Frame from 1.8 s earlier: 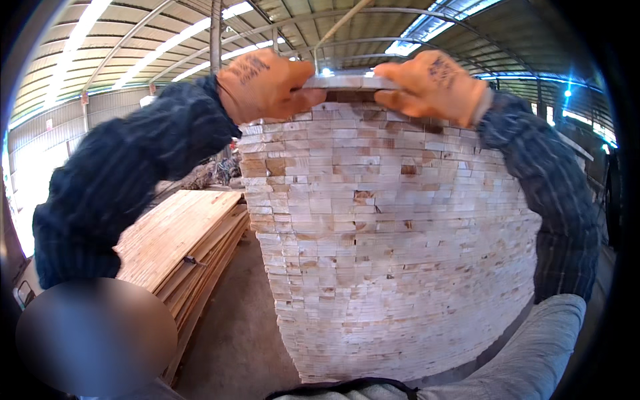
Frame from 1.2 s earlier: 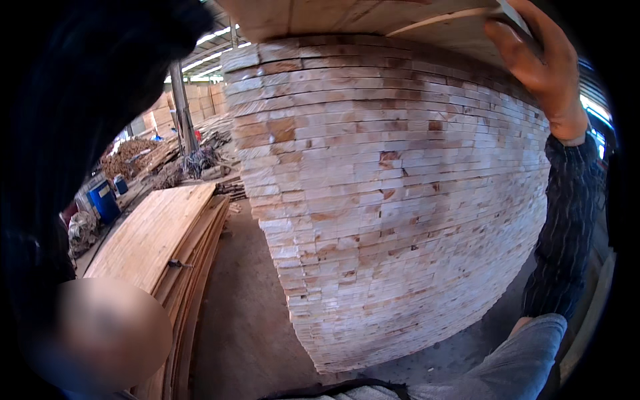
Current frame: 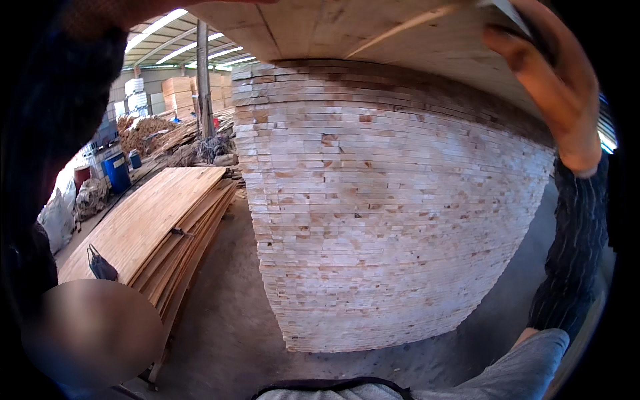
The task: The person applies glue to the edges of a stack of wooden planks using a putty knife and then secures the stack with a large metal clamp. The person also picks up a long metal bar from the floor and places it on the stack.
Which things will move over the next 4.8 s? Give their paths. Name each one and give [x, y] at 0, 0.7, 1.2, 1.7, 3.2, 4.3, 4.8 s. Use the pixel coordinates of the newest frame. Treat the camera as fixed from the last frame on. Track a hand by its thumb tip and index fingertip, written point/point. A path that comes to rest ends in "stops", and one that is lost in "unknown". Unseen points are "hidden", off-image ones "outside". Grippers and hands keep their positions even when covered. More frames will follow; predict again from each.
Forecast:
red glue pot with handle: hidden [97, 287] [97, 287] [93, 282] [108, 290] [123, 299] [102, 286]
left hand: outside [59, 268]/[53, 257] [103, 319]/[108, 324] [111, 303]/[114, 303] [122, 316]/[123, 317] [129, 329]/[131, 329] [111, 314]/[113, 315]

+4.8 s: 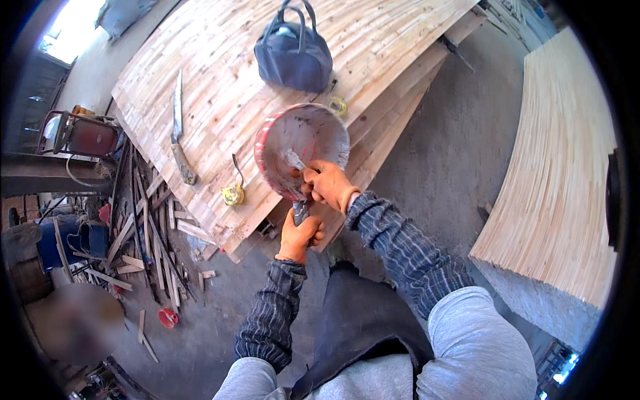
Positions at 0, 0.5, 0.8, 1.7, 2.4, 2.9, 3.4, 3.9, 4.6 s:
red glue pot with handle: [302, 150] [261, 139] [261, 139] [261, 139] [261, 139] hidden hidden hidden hidden
glue-coated putty knife: [296, 162] [491, 190] [558, 344] hidden hidden hidden hidden hidden hidden
left hand: [316, 216]/[309, 208] [257, 173]/[247, 159] [500, 247]/[506, 218] unknown
right hand: [301, 171]/[295, 174] [494, 223]/[475, 208] [546, 361]/[548, 346] unknown

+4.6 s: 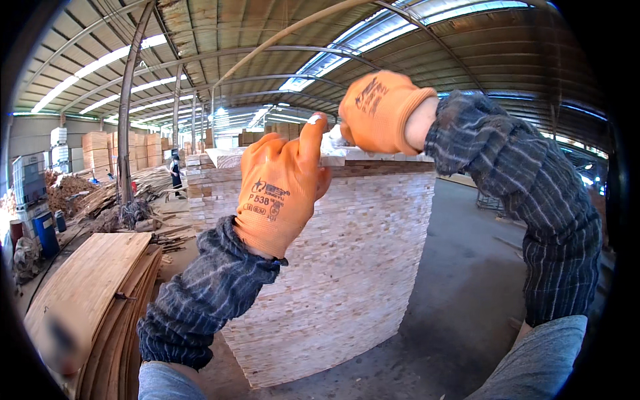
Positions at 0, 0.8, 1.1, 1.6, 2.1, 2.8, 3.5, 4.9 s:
large glued wooden panel: [335, 156] [329, 158] [327, 158] [323, 156] [306, 158] [317, 158] [310, 143] [312, 156]
glue-coated putty knife: [338, 135] [326, 141] [310, 137] [312, 139] [319, 140] [332, 141] [391, 168] [302, 156]
left hand: [318, 173]/[322, 121] [314, 176]/[318, 125] [316, 176]/[316, 127] [316, 172]/[313, 126] [313, 176]/[307, 131] [296, 174]/[306, 126] [298, 150]/[305, 122] [303, 135]/[309, 121]
right hand: [349, 127]/[366, 118] [335, 133]/[331, 137] [320, 129]/[319, 128] [327, 131]/[325, 128] [292, 135]/[294, 128] [349, 134]/[345, 133] [412, 176]/[396, 168] [286, 169]/[305, 159]

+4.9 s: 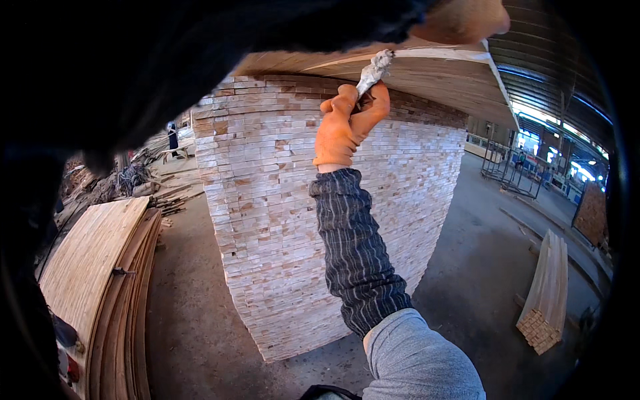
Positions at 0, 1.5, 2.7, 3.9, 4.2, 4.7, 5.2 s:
large glued wooden panel: [400, 72] [376, 70] [404, 71] [365, 57] [352, 58] [321, 60] [299, 64]
glue-coated putty knife: [371, 76] hidden [437, 76] [451, 128] [460, 88] [375, 67] [342, 73]
left hand: [454, 19]/[449, 8] [415, 20]/[411, 10] [454, 15]/[447, 9] [322, 42]/[370, 18] [337, 38]/[381, 9] [346, 37]/[383, 33] [381, 17]/[401, 2]
right hand: [348, 91]/[372, 81] [300, 78]/[294, 80] [446, 100]/[423, 76] [483, 170]/[440, 125] [457, 118]/[456, 92] [343, 84]/[363, 75] [313, 88]/[328, 75]

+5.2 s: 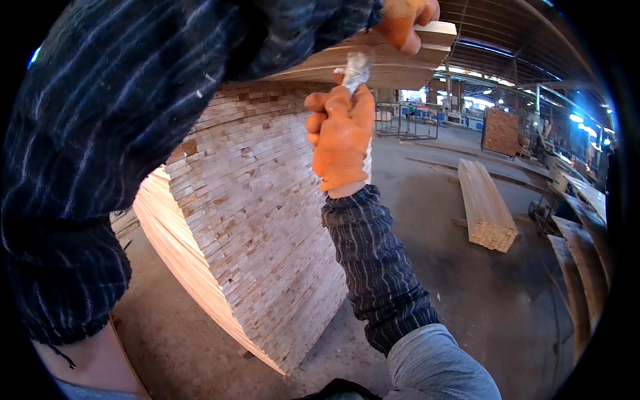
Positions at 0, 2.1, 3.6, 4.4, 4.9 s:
large glued wooden panel: [320, 68] [333, 69] [413, 60] [451, 86] [444, 79]
glue-coated putty knife: [353, 76] [366, 54] [502, 74] [453, 70] [421, 98]
left hand: [411, 47]/[408, 32] [402, 46]/[412, 30] [414, 60]/[437, 25] [440, 54]/[429, 25] [414, 57]/[416, 37]
right hand: [333, 89]/[333, 77] [401, 83]/[377, 50] [520, 105]/[517, 84] [460, 89]/[448, 75] [432, 119]/[424, 100]

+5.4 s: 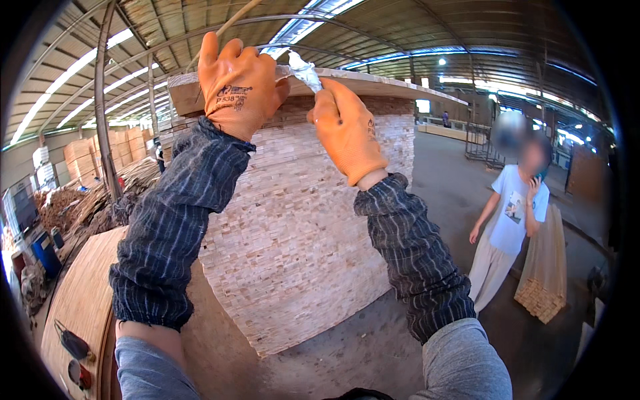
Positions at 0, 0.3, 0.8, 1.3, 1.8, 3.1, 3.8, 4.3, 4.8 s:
large glued wooden panel: [300, 86] [306, 86] [296, 85] [257, 94] stops
glue-coated putty knife: [307, 75] [305, 83] [309, 77] [312, 83] [294, 101] [79, 373] [81, 376] [81, 376] hidden
left hand: [280, 81]/[258, 72] [277, 78]/[257, 70] [274, 86]/[254, 65] [227, 95]/[212, 58] [224, 134]/[213, 92] unknown
right hand: [323, 94]/[318, 89] [315, 98]/[313, 89] [321, 95]/[323, 76] [329, 102]/[327, 84] [314, 118]/[313, 103] [85, 373]/[83, 371] [86, 372]/[86, 367] [118, 386]/[125, 389] [119, 380]/[119, 365]

